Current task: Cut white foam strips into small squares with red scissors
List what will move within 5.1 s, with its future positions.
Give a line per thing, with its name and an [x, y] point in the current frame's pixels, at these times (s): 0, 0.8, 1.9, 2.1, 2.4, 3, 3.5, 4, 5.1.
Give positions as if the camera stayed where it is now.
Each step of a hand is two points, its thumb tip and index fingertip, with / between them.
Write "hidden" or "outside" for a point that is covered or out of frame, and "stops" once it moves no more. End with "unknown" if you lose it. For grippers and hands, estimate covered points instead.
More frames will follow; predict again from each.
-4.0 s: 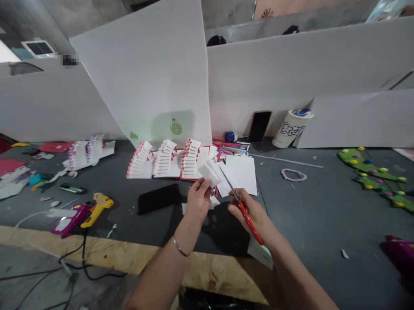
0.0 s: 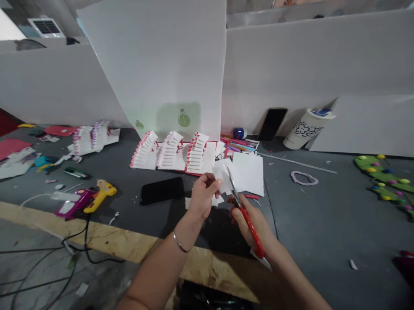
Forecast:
red and yellow handled scissors: [239, 203] [242, 203] [268, 191] [265, 191] [268, 189] [274, 187] [271, 189] [269, 189] [272, 190]
white foam square: [223, 177] [228, 180] [240, 187] [241, 186] [233, 181] [222, 177] [210, 188] [212, 203] [208, 229]
left hand: [224, 180]/[215, 182] [229, 185]/[222, 184] [240, 190]/[236, 186] [240, 190]/[237, 185] [231, 183]/[227, 179] [218, 177]/[214, 175] [208, 184]/[206, 184] [212, 211]/[208, 199] [202, 205]/[203, 199]
right hand: [230, 210]/[229, 203] [233, 206]/[231, 203] [245, 197]/[254, 185] [244, 195]/[250, 185] [248, 191]/[254, 183] [255, 187]/[261, 181] [251, 189]/[256, 182] [249, 191]/[254, 183] [254, 191]/[260, 182]

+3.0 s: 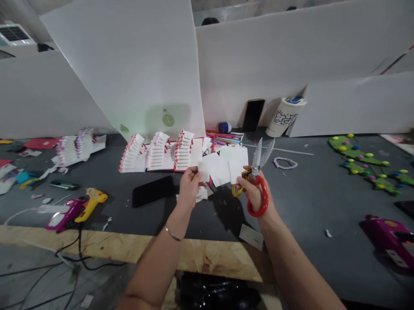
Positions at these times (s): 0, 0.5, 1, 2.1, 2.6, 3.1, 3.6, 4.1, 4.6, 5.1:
red and yellow handled scissors: [255, 175] [252, 177] [250, 177] [253, 178] [252, 176] [253, 176] [255, 175] [260, 174] [253, 178] [241, 180]
white foam square: [204, 171] [194, 183] [201, 197] [198, 222] stops
white foam strip: hidden hidden hidden hidden hidden [188, 201] [188, 201] [187, 196] [191, 181] [201, 185]
left hand: [204, 172]/[200, 170] [194, 180]/[193, 181] [203, 205]/[198, 194] [193, 200]/[194, 195] [183, 190]/[184, 189] [196, 190]/[201, 181] [195, 181]/[198, 175] [189, 202]/[191, 191] [192, 184]/[195, 182] [207, 184]/[204, 175]
right hand: [238, 178]/[244, 171] [234, 179]/[240, 173] [232, 181]/[238, 174] [237, 181]/[242, 172] [236, 180]/[242, 172] [237, 180]/[243, 172] [239, 178]/[246, 171] [242, 176]/[249, 169] [235, 179]/[240, 172] [226, 186]/[230, 177]

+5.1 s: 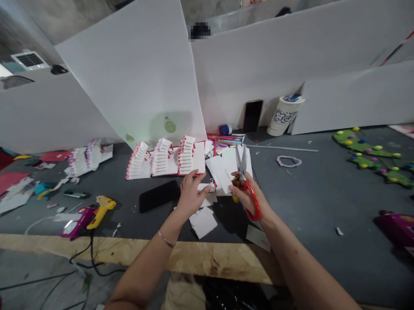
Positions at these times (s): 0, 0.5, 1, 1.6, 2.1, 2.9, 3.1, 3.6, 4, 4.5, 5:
red and yellow handled scissors: [244, 181] [245, 180] [247, 180] [246, 182] [231, 195] [230, 192] [230, 193] [235, 190] [229, 192] stops
white foam strip: [205, 188] [214, 180] [222, 184] [219, 185] [204, 178] [205, 179] [205, 179] [200, 174] stops
left hand: [211, 186]/[208, 178] [216, 177]/[215, 177] [213, 188]/[226, 180] [227, 190]/[225, 190] [213, 180]/[211, 180] [212, 179]/[211, 183] [213, 179]/[212, 185] [210, 180]/[207, 178] stops
right hand: [229, 187]/[233, 178] [231, 184]/[234, 177] [232, 185]/[234, 176] [231, 187]/[235, 178] [220, 202]/[223, 187] [220, 199]/[225, 191] [220, 199]/[226, 193] [223, 200]/[227, 186] stops

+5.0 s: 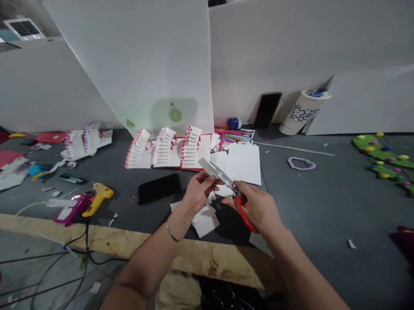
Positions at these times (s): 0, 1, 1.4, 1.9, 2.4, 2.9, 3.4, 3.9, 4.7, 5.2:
red and yellow handled scissors: [235, 191] [237, 192] [237, 193] [252, 184] [253, 187] [239, 191] [239, 193] [236, 192] [235, 193] [232, 191]
white foam strip: [208, 168] [214, 173] [216, 174] [227, 177] [224, 182] [211, 176] [209, 175] stops
left hand: [218, 178]/[214, 176] [225, 183]/[223, 183] [227, 184]/[225, 186] [229, 186]/[226, 186] [231, 186]/[227, 185] [221, 178]/[215, 179] [217, 177]/[211, 176] [215, 179]/[211, 174] stops
right hand: [226, 197]/[232, 186] [225, 199]/[232, 187] [226, 199]/[232, 188] [237, 190]/[241, 180] [235, 192]/[241, 180] [227, 200]/[232, 187] [226, 202]/[232, 189] [227, 199]/[231, 188] [222, 202]/[230, 188] [222, 198]/[228, 188]

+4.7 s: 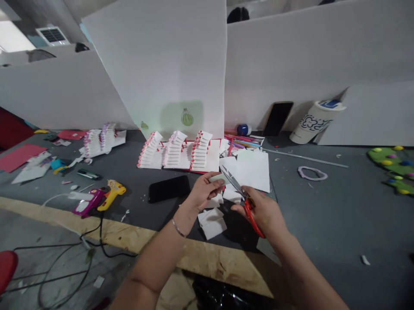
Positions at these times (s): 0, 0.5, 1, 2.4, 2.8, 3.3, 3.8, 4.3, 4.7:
red and yellow handled scissors: [245, 197] [241, 195] [254, 187] [267, 187] [294, 182] [294, 184] [280, 184] [249, 195] [242, 198]
white foam strip: [219, 178] [218, 178] [225, 178] [233, 188] [244, 193] [232, 196] stops
narrow white foam strip: [210, 181] [210, 181] [210, 181] [210, 181] [210, 181] [216, 185] [215, 188] [220, 178] [221, 181]
left hand: [225, 182]/[223, 177] [225, 182]/[221, 177] [223, 175]/[225, 176] [235, 184]/[229, 185] [245, 197]/[237, 202] [211, 191]/[213, 193] [212, 194]/[211, 192] [222, 181]/[217, 178] [220, 182]/[219, 181]
right hand: [232, 205]/[239, 192] [232, 201]/[237, 191] [242, 192]/[241, 188] [252, 187]/[254, 179] [275, 179]/[280, 175] [277, 180]/[281, 176] [264, 185]/[267, 179] [239, 204]/[241, 191] [234, 207]/[236, 193]

